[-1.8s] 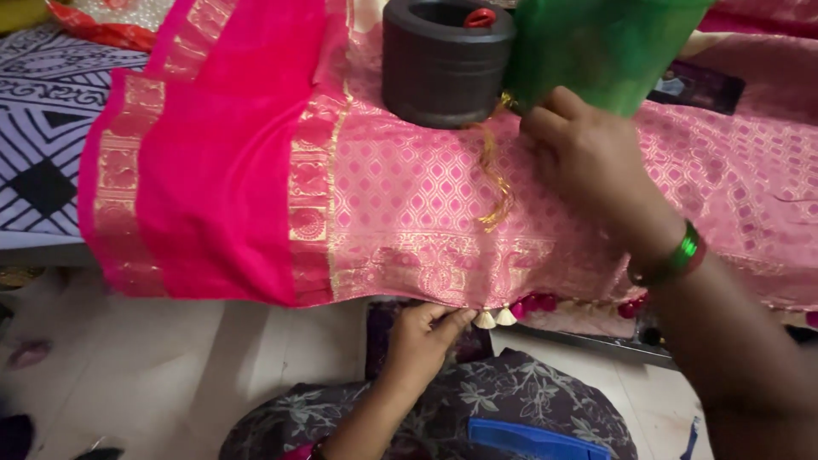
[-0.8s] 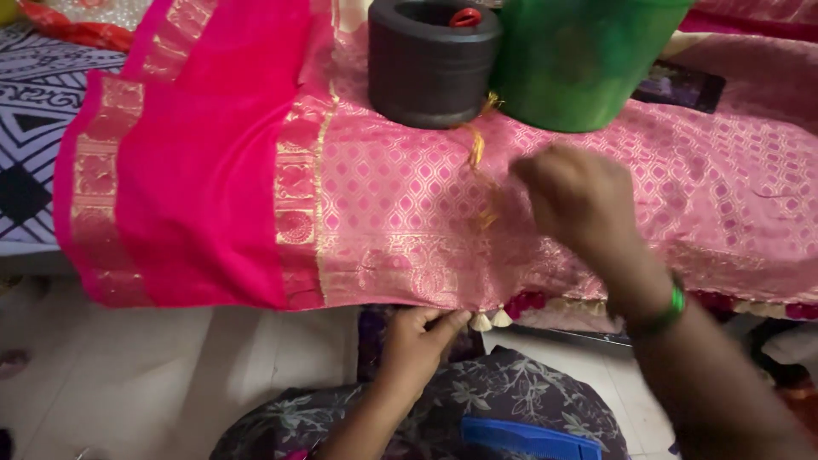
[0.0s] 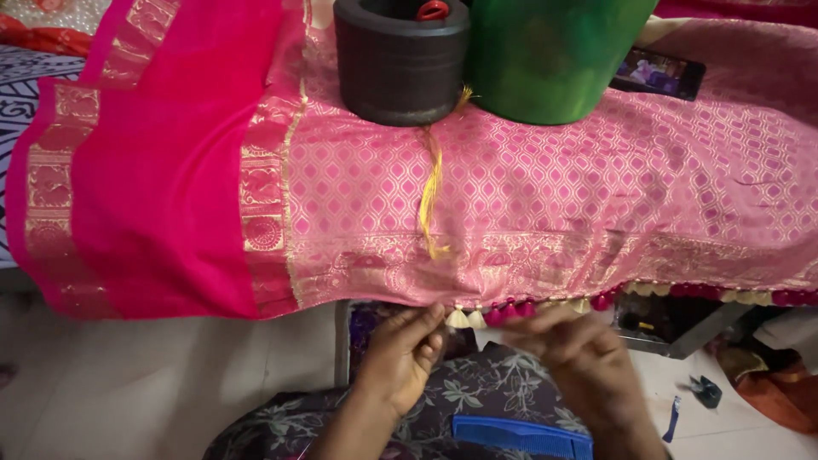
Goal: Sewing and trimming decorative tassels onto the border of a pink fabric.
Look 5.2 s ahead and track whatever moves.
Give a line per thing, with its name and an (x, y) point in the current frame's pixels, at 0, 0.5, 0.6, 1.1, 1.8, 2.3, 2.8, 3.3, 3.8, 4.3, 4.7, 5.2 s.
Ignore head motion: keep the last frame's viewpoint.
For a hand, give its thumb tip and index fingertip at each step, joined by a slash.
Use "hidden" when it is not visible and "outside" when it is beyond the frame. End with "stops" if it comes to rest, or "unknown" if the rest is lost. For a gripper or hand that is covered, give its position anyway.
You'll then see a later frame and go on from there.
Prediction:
single gold thread strand: hidden hidden hidden (535, 358) (429, 328) (463, 332) (467, 346) (448, 327) (443, 323) (437, 319) stops
left hand: (435, 310)/(443, 308) (436, 301)/(449, 303) (436, 300)/(446, 305) (432, 296)/(444, 297) (439, 310)/(450, 305) (438, 305)/(449, 307) (442, 313)/(447, 322) (447, 330)/(448, 338) (427, 324)/(433, 313) (425, 323)/(423, 306) (428, 325)/(432, 321) (423, 326)/(423, 320)
right hand: (559, 360)/(555, 360) (517, 432)/(519, 435) (501, 448)/(505, 443) (672, 353)/(669, 348) (444, 373)/(424, 325) (512, 364)/(501, 327) (508, 386)/(496, 361) (467, 323)/(459, 310) (424, 325)/(398, 312) (417, 291)/(384, 276) (446, 330)/(439, 310) (478, 350)/(452, 329)

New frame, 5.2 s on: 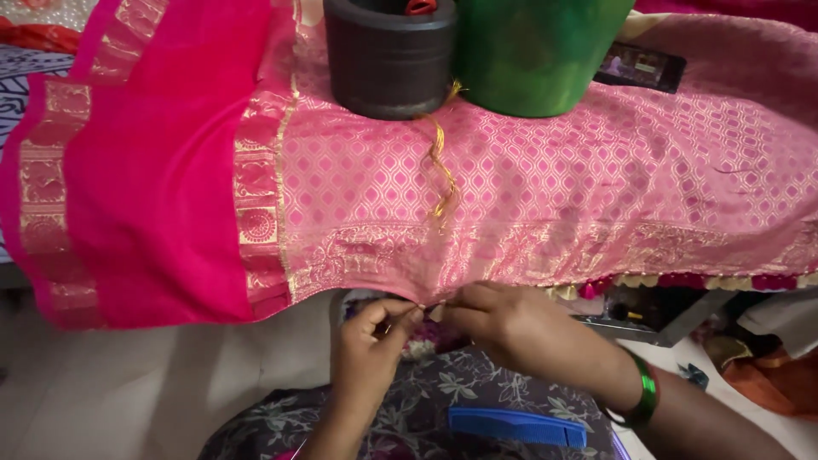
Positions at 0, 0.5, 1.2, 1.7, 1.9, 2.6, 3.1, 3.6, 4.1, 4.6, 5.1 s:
pink saree with gold border: (366, 192) (369, 193) (365, 188) (358, 189) (362, 186) (358, 192) (363, 191) (362, 189) (352, 186) stops
single gold thread strand: (428, 310) (430, 308) (432, 303) (431, 303) (430, 303) (428, 303) (425, 312) (423, 298) (427, 296) (415, 295) (427, 299)
left hand: (415, 315)/(415, 309) (401, 321)/(407, 309) (424, 314)/(423, 307) (403, 317)/(401, 304) (397, 314)/(400, 305) (421, 309)/(417, 300) (401, 287)/(410, 289) (410, 303)/(402, 304) (419, 307)/(424, 302) (403, 301)/(400, 302) (428, 312)/(425, 305)
right hand: (471, 337)/(444, 317) (408, 297)/(385, 280) (456, 310)/(446, 295) (435, 321)/(410, 307) (406, 297)/(395, 286) (440, 300)/(435, 304) (443, 297)/(437, 303) (441, 300)/(438, 303) (436, 300)/(432, 301) (430, 303)/(431, 303) (442, 310)/(438, 299)

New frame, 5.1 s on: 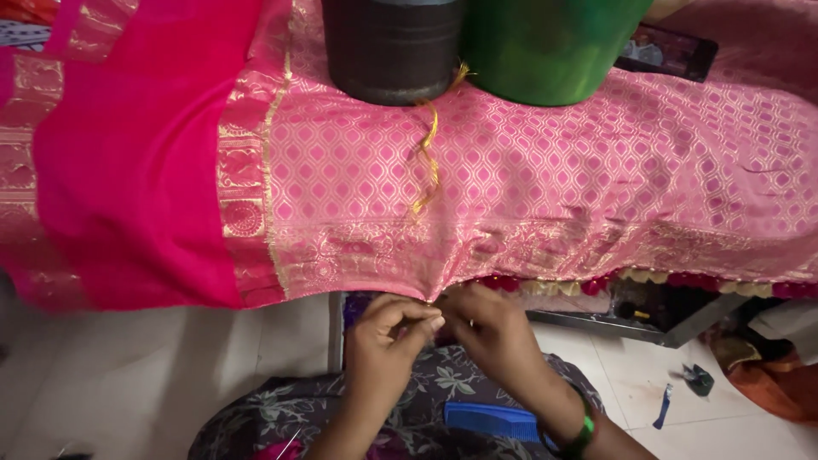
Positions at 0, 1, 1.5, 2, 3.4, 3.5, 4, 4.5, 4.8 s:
cream silk thread skein: hidden hidden hidden (425, 324) hidden hidden (416, 342) hidden hidden
left hand: (435, 321)/(432, 313) (431, 316)/(425, 308) (438, 331)/(433, 328) (432, 341)/(424, 331) (437, 321)/(435, 311) (438, 324)/(437, 315) (414, 314)/(415, 312) (428, 317)/(419, 312) (436, 321)/(430, 314)
right hand: (449, 319)/(446, 307) (446, 316)/(435, 297) (455, 294)/(455, 284) (449, 316)/(447, 310) (462, 340)/(447, 323) (463, 332)/(449, 316) (442, 330)/(428, 303) (455, 318)/(448, 298) (464, 314)/(459, 297)

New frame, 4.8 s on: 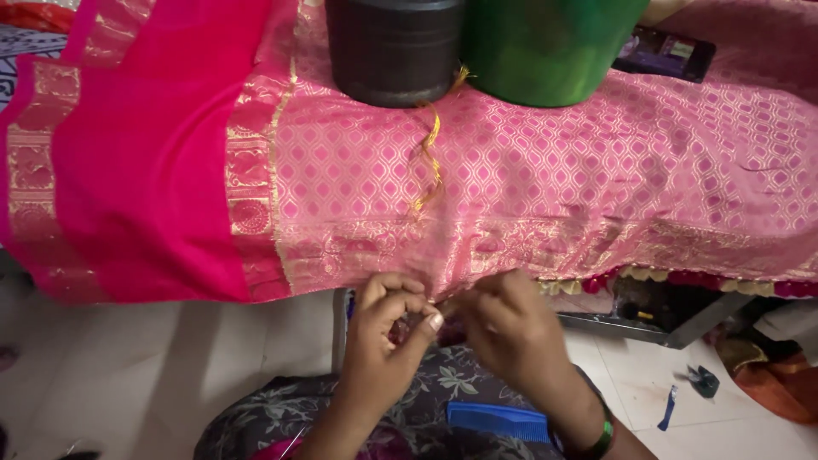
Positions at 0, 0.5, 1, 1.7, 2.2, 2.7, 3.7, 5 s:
black-handled scissors: hidden hidden hidden hidden hidden (544, 405) (582, 364) hidden
cream silk thread skein: hidden hidden (430, 330) (419, 316) (418, 312) (417, 323) (414, 337) (407, 348)
left hand: (436, 319)/(430, 313) (430, 325)/(427, 322) (408, 300)/(407, 301) (422, 331)/(420, 327) (423, 322)/(418, 319) (411, 305)/(406, 312) (429, 294)/(434, 291) (411, 333)/(419, 332)
right hand: (463, 312)/(458, 295) (457, 328)/(447, 312) (464, 320)/(464, 315) (491, 425)/(483, 405) unknown

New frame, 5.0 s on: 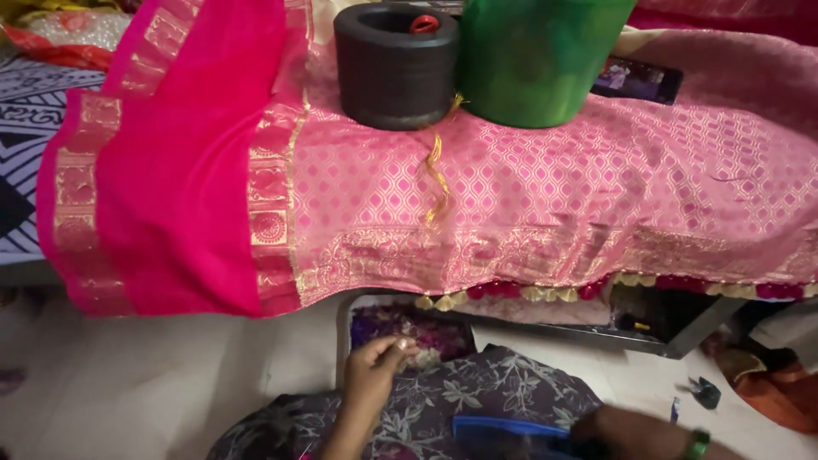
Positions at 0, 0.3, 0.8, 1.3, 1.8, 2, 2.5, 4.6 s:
black cylindrical weight: (396, 65) (396, 65) (396, 65) (396, 65) (396, 65) (396, 65) (396, 65) (337, 65)
cream silk thread skein: (401, 358) (443, 371) (404, 385) (425, 388) (436, 361) (422, 343) (469, 321) (528, 331)
left hand: (404, 343)/(412, 342) (446, 356)/(457, 359) (407, 350)/(423, 352) (426, 371)/(441, 379) (400, 360)/(409, 357) (418, 370)/(408, 363) (397, 368)/(393, 377) (367, 15)/(349, 16)

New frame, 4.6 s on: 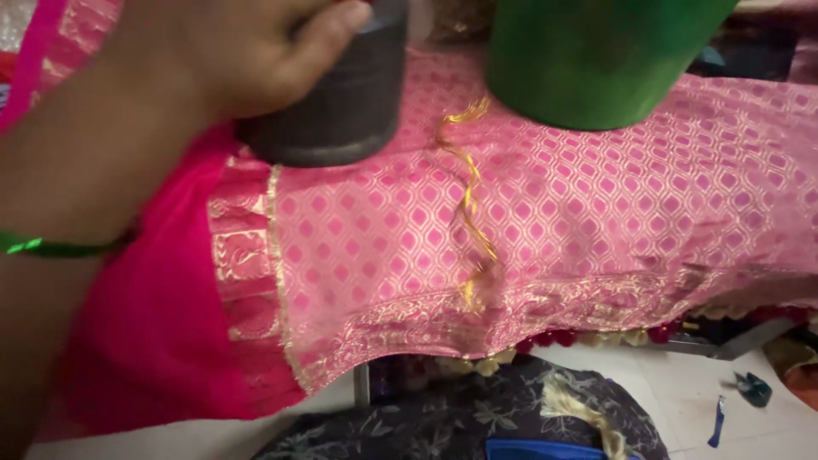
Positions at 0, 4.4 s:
pink saree with gold border: (371, 243) (467, 230)
black cylindrical weight: (326, 83) (400, 85)
left hand: (358, 23)/(335, 23) (330, 184)/(302, 137)

